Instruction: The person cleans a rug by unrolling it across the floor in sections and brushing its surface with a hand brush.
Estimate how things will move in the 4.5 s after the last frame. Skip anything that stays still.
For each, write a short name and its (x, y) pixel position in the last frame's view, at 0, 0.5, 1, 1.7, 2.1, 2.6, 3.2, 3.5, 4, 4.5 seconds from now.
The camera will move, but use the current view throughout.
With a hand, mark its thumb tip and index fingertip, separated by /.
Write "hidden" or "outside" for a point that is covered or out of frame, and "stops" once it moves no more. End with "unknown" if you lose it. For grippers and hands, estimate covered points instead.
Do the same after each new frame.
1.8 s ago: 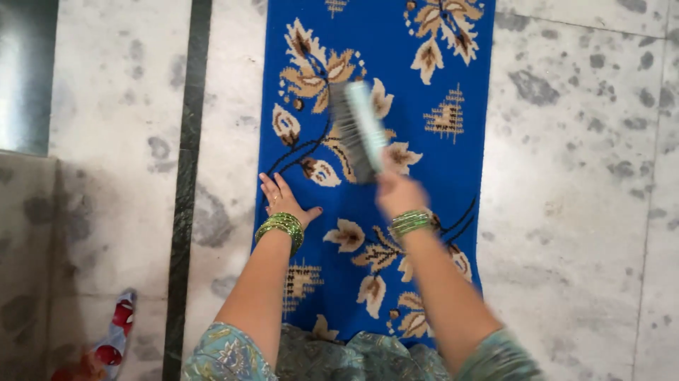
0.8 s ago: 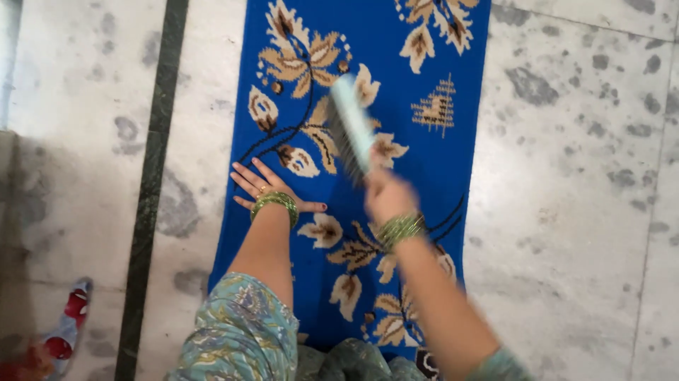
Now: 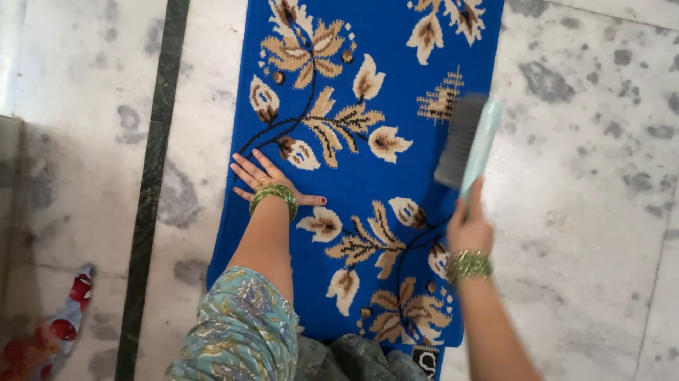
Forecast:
mint green hand brush with grey bristles: (473, 153) (489, 124) (399, 76) (440, 72) (267, 68) (249, 109) (291, 136) (406, 64) (428, 154) (466, 193)
left hand: (325, 201)/(251, 151) (322, 204)/(248, 153) (318, 209)/(247, 154) (311, 211)/(242, 159) (309, 213)/(242, 161) (304, 208)/(241, 156) (307, 212)/(240, 159) (308, 211)/(241, 156) (319, 196)/(292, 145) (370, 172)/(369, 158)
right hand: (461, 201)/(480, 172) (478, 172)/(495, 145) (414, 125)/(422, 95) (420, 124)/(437, 94) (304, 117)/(298, 85) (282, 154)/(276, 121) (301, 189)/(307, 156) (417, 110)/(425, 79) (413, 199)/(431, 181) (433, 204)/(409, 221)

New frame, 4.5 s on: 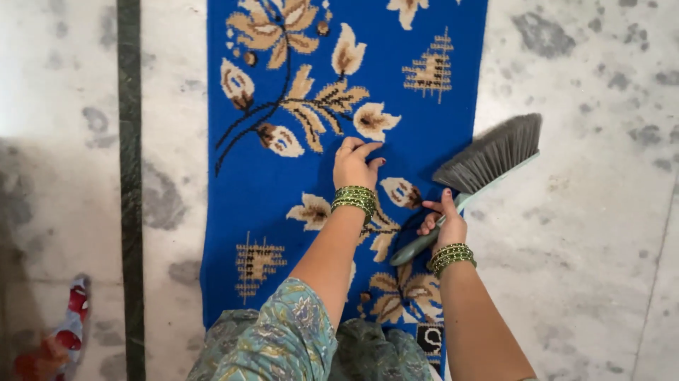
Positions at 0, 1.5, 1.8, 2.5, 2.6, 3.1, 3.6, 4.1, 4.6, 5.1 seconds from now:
mint green hand brush with grey bristles: (483, 175) (432, 159) (436, 157) (394, 150) (367, 157) (302, 162) (507, 168) (375, 161) (287, 177) (353, 156)
blue floral rug: (339, 143) (339, 143) (339, 143) (367, 141) (375, 145) (368, 131) (366, 133) (362, 132) (375, 132) (373, 136)
left hand: (382, 161)/(380, 147) (78, 178)/(51, 173) (34, 188)/(33, 190) (285, 208)/(254, 183) (287, 192)/(276, 178) (280, 197)/(240, 182) (277, 218)/(249, 175) (251, 199)/(235, 176) (277, 212)/(247, 174) (282, 221)/(248, 178)
right hand: (449, 188)/(425, 206) (408, 197)/(384, 212) (418, 198)/(405, 199) (402, 197)/(408, 173) (386, 204)/(374, 189) (321, 205)/(326, 170) (488, 208)/(500, 180) (399, 214)/(400, 213) (320, 229)/(311, 204) (372, 210)/(371, 202)

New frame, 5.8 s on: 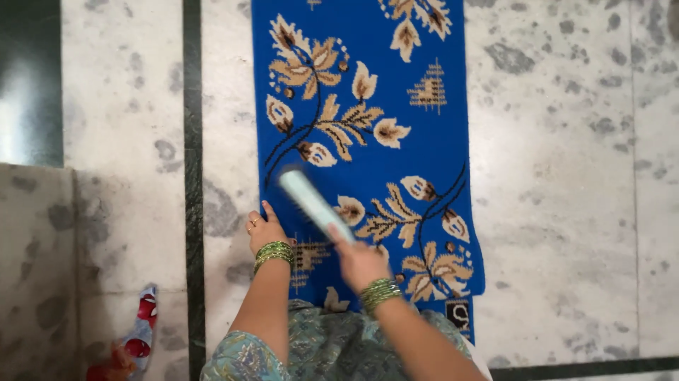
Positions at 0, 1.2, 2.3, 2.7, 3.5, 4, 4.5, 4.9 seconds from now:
mint green hand brush with grey bristles: (313, 203) (493, 172) (365, 163) (432, 192) (381, 199) (460, 192) (376, 171) (345, 190)
blue floral rug: (364, 151) (375, 155) (346, 87) stops
left hand: (292, 242)/(261, 201) (269, 184)/(267, 196) (334, 265)/(276, 235) (331, 272)/(271, 243) (333, 278)/(273, 247) (336, 277)/(274, 247) (335, 281)/(274, 248) (328, 255)/(293, 197)
right hand: (344, 251)/(333, 231) (473, 193)/(473, 191) (368, 213)/(374, 195) (443, 226)/(440, 208) (383, 231)/(391, 210) (465, 218)/(476, 195) (395, 202)/(396, 184) (376, 228)/(371, 198)

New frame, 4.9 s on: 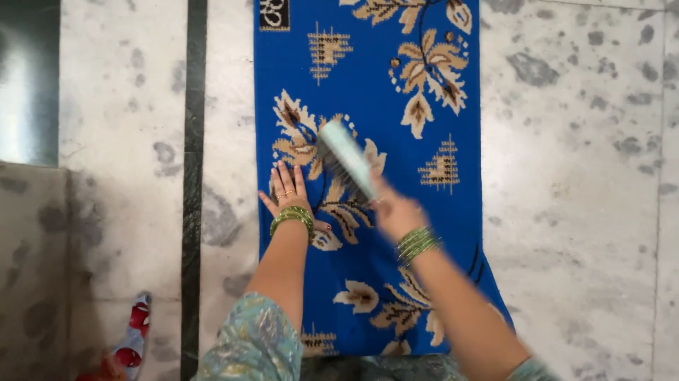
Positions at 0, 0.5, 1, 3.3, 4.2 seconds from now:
mint green hand brush with grey bristles: (349, 161) (332, 141) (314, 158) outside outside
left hand: (328, 225)/(290, 161) (315, 226)/(286, 156) (314, 227)/(285, 158) (320, 127)/(242, 130) (316, 125)/(235, 131)
right hand: (380, 207)/(378, 172) (363, 184)/(360, 155) (345, 208)/(344, 175) outside outside

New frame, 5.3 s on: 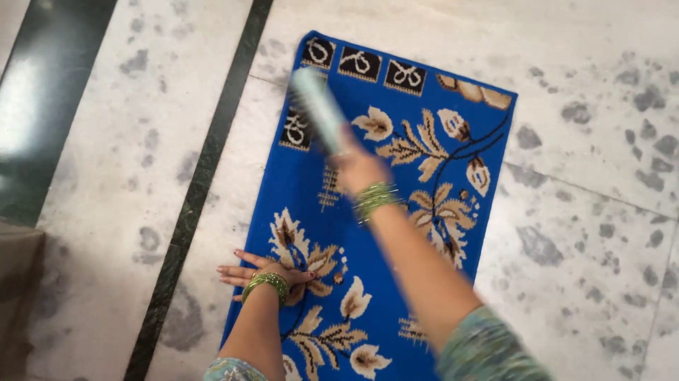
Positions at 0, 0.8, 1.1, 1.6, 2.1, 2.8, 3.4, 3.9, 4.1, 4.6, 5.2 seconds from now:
mint green hand brush with grey bristles: (319, 112) (566, 154) (291, 172) (335, 178) (357, 234) (245, 264) (271, 226) (499, 270) (306, 221) (490, 313) (453, 337)
left hand: (313, 272)/(233, 253) (311, 264)/(231, 248) (311, 264)/(231, 245) (307, 267)/(227, 248) (306, 266)/(228, 245) (293, 327)/(259, 281) (293, 344)/(260, 281) (294, 352)/(259, 289) (295, 348)/(261, 286) (288, 343)/(255, 281) (279, 348)/(272, 307)
right hand: (357, 150)/(362, 138) (516, 163)/(540, 150) (331, 220)/(331, 202) (359, 234)/(361, 226) (359, 291)/(375, 257) (267, 302)/(270, 272) (270, 273)/(282, 243) (474, 288)/(504, 279) (305, 272)/(321, 244) (466, 332)/(494, 319) (447, 372)/(468, 352)

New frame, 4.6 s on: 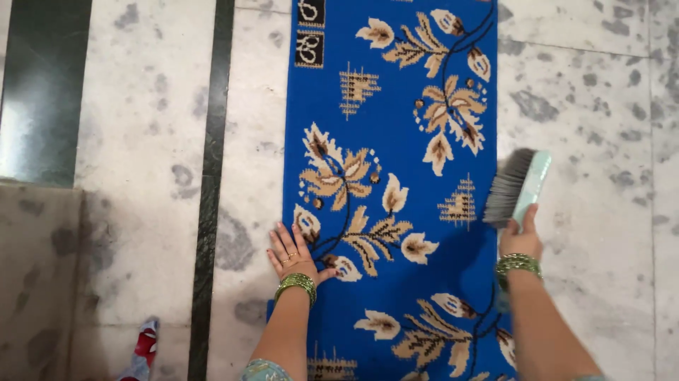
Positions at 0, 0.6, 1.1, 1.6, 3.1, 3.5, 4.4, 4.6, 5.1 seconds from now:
mint green hand brush with grey bristles: (522, 193) (491, 228) (383, 245) (365, 265) (419, 250) (399, 268) (403, 282) (395, 245) (440, 276)
left hand: (336, 274)/(289, 225) (329, 283)/(313, 245) (341, 303)/(318, 275) (326, 301)/(305, 276) (361, 303)/(350, 276) (364, 309)/(351, 278) (364, 305)/(343, 266) (361, 308)/(348, 273) (362, 306)/(349, 281)
right hand: (503, 217)/(527, 198) (492, 261)/(508, 238) (419, 288)/(417, 275) (404, 302)/(395, 273) (443, 291)/(441, 258) (431, 315)/(427, 281) (427, 326)/(422, 292) (417, 284)/(414, 254) (463, 321)/(463, 287)

